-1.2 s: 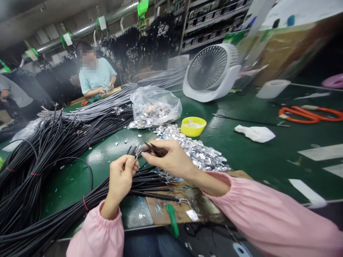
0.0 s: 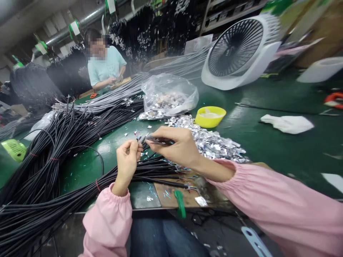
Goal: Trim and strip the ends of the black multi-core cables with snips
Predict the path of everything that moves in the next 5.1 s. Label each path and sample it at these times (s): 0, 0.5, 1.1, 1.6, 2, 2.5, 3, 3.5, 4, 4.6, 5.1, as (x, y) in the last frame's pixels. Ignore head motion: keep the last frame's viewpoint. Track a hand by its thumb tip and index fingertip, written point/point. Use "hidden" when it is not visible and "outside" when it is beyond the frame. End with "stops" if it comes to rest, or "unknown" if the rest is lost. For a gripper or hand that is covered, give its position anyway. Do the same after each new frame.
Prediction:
dark metal snips: (160, 141) (163, 141) (165, 139) (164, 133) (164, 131) (163, 136) (186, 112) (159, 151) (174, 133) (177, 141) (179, 144)
black multi-core cable: hidden hidden hidden hidden hidden hidden hidden (125, 135) (142, 139) (141, 147) (139, 149)
left hand: (141, 138)/(141, 148) (148, 142)/(144, 149) (149, 145)/(147, 150) (148, 143)/(145, 151) (151, 145)/(146, 153) (150, 145)/(147, 152) (148, 147)/(150, 149) (132, 137)/(131, 142) (149, 141)/(146, 130) (148, 140)/(154, 151) (146, 144)/(147, 145)
right hand: (148, 140)/(146, 143) (151, 140)/(149, 144) (154, 138)/(151, 142) (154, 137)/(151, 142) (154, 139)/(156, 143) (154, 142)/(161, 149) (170, 110)/(170, 130) (163, 149)/(158, 154) (159, 131)/(151, 130) (156, 138)/(153, 144) (160, 140)/(153, 144)

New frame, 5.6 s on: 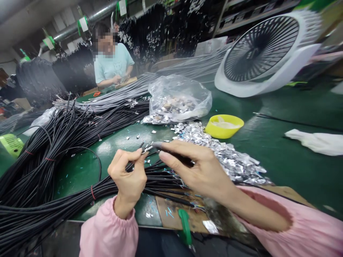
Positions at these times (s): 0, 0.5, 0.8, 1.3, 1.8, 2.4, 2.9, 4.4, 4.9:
black multi-core cable: (136, 158) (139, 159) (140, 155) (149, 162) (146, 159) (147, 160) (143, 155) (139, 159) (140, 159)
left hand: (143, 152)/(143, 155) (143, 154)/(147, 157) (146, 150)/(152, 157) (171, 161)/(160, 172) (161, 155)/(156, 170) (155, 156)/(154, 163) (150, 151)/(156, 158) (144, 156)/(149, 151) (144, 156)/(150, 151)
right hand: (160, 152)/(151, 149) (159, 154)/(150, 155) (160, 153)/(153, 150) (169, 155)/(158, 151) (158, 155)/(152, 153) (165, 159)/(161, 164) (162, 149)/(156, 152) (159, 151)/(149, 157) (158, 152)/(149, 159)

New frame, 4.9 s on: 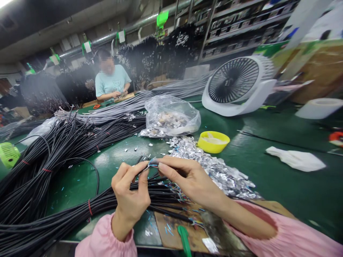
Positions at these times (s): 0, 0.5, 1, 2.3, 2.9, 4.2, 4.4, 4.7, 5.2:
dark metal snips: (180, 172) (181, 173) (177, 163) (197, 143) (172, 156) (180, 170) (179, 171) (180, 169) (181, 168)
left hand: (143, 169)/(149, 163) (142, 166)/(148, 175) (152, 169)/(154, 174) (147, 164)/(152, 179) (148, 166)/(150, 172) (141, 167)/(144, 170) (141, 167)/(145, 169) (144, 167)/(144, 167) (142, 161)/(147, 179)
right hand: (156, 164)/(148, 172) (159, 164)/(150, 164) (156, 161)/(165, 170) (167, 143)/(171, 149) (156, 160)/(153, 163) (154, 163)/(147, 168) (155, 164)/(147, 168) (156, 163)/(149, 166) (158, 160)/(153, 165)

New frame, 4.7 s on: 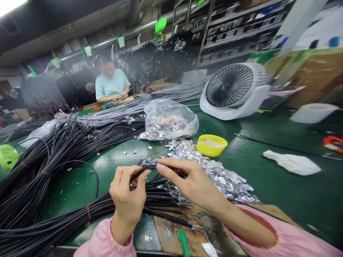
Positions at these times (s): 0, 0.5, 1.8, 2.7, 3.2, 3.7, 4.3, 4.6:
dark metal snips: (179, 172) (180, 171) (171, 159) (179, 166) stops
left hand: (143, 170)/(143, 170) (142, 164)/(146, 182) (150, 168)/(150, 183) stops
right hand: (155, 166)/(149, 169) (157, 163)/(152, 168) (151, 167)/(159, 168) (160, 161)/(163, 173) (161, 165)/(160, 173) (161, 164)/(162, 172) (163, 165)/(163, 175) (164, 164)/(165, 176)

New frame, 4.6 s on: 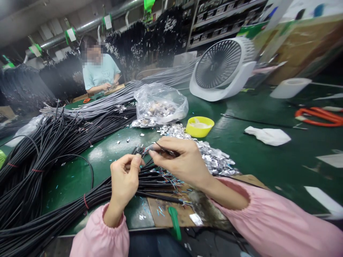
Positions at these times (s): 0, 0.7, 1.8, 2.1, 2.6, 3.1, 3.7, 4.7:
dark metal snips: (169, 152) (170, 143) (178, 142) (181, 149) (169, 147) (172, 152) (181, 148) (178, 151)
black multi-core cable: (135, 160) (126, 162) hidden hidden hidden hidden hidden hidden
black multi-core cable: hidden hidden (141, 152) (139, 153) (135, 155) (135, 153) (140, 157) (142, 159)
left hand: (142, 153)/(142, 168) (129, 160)/(132, 158) (157, 154)/(153, 154) (150, 148)/(149, 155) (144, 144)/(145, 161) (140, 149)/(145, 151) (146, 153)/(150, 167) (156, 154)/(152, 173)
right hand: (153, 150)/(155, 161) (155, 138)/(149, 146) (158, 140)/(152, 142) (160, 144)/(153, 146) (147, 148)/(144, 134) (150, 146)/(143, 148) (157, 146)/(151, 148) (158, 147)/(153, 148)

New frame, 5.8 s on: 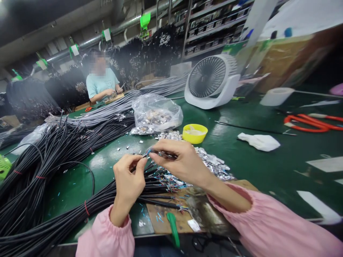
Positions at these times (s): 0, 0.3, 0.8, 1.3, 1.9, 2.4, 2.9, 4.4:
black multi-core cable: (138, 163) (139, 164) (135, 166) (132, 162) (130, 162) (137, 167) (139, 164) (136, 163)
left hand: (143, 158)/(146, 162) (149, 160)/(150, 163) (140, 160)/(143, 165) (132, 159)/(137, 161) (136, 159)/(141, 168) (147, 162)/(148, 167) (144, 159)/(149, 176) (142, 157)/(148, 167)
right hand: (152, 152)/(149, 156) (152, 155)/(154, 159) (141, 158)/(153, 166) (147, 152)/(142, 160) (150, 152)/(143, 157) (147, 153)/(156, 157) (163, 145)/(158, 148) (157, 146)/(153, 150)

